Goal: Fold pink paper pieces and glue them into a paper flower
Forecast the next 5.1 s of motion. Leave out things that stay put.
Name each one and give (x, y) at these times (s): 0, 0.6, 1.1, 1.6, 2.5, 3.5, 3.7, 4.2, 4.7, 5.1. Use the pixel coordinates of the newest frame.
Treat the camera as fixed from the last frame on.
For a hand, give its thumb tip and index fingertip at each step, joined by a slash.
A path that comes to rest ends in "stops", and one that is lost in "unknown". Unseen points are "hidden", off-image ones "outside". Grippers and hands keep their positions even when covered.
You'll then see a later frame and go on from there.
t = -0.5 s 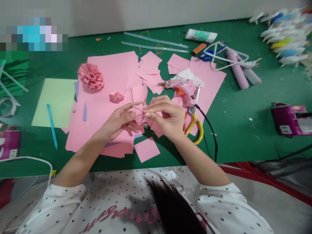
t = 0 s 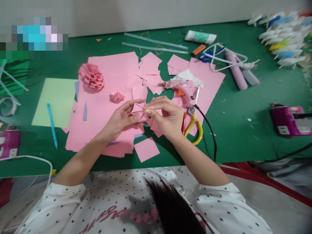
folded pink paper piece: (140, 113) (137, 116) (138, 119) (143, 115) (141, 120) (139, 114) (138, 114) (139, 115) (140, 115) (140, 118)
left hand: (143, 116)/(143, 101) (138, 111)/(143, 107) (139, 114)/(145, 111) (144, 131)/(143, 97) (135, 114)/(147, 129) (142, 115)/(145, 107) (140, 113)/(144, 106) (138, 116)/(145, 108) (133, 110)/(145, 111) (135, 113)/(146, 116)
right hand: (143, 111)/(144, 112) (143, 116)/(141, 109) (140, 121)/(140, 118) (148, 112)/(151, 111) (146, 116)/(147, 115) (148, 110)/(144, 112) (151, 108)/(143, 109) (145, 111)/(145, 113) (149, 110)/(144, 107) (144, 115)/(144, 116)

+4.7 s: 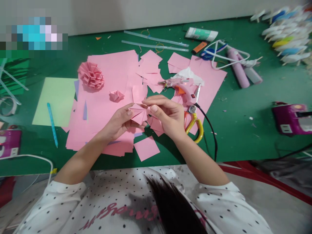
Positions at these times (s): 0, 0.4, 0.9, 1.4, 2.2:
folded pink paper piece: (139, 114) (140, 117) (140, 116) (139, 114) (129, 107)
left hand: (133, 109)/(145, 109) (134, 111)/(146, 115) (136, 112)/(146, 113) (136, 113)/(145, 108) (129, 104)/(128, 91)
right hand: (148, 108)/(144, 106) (144, 113)/(144, 115) (146, 111)/(146, 113) (146, 111)/(145, 113) (159, 103)/(147, 104)

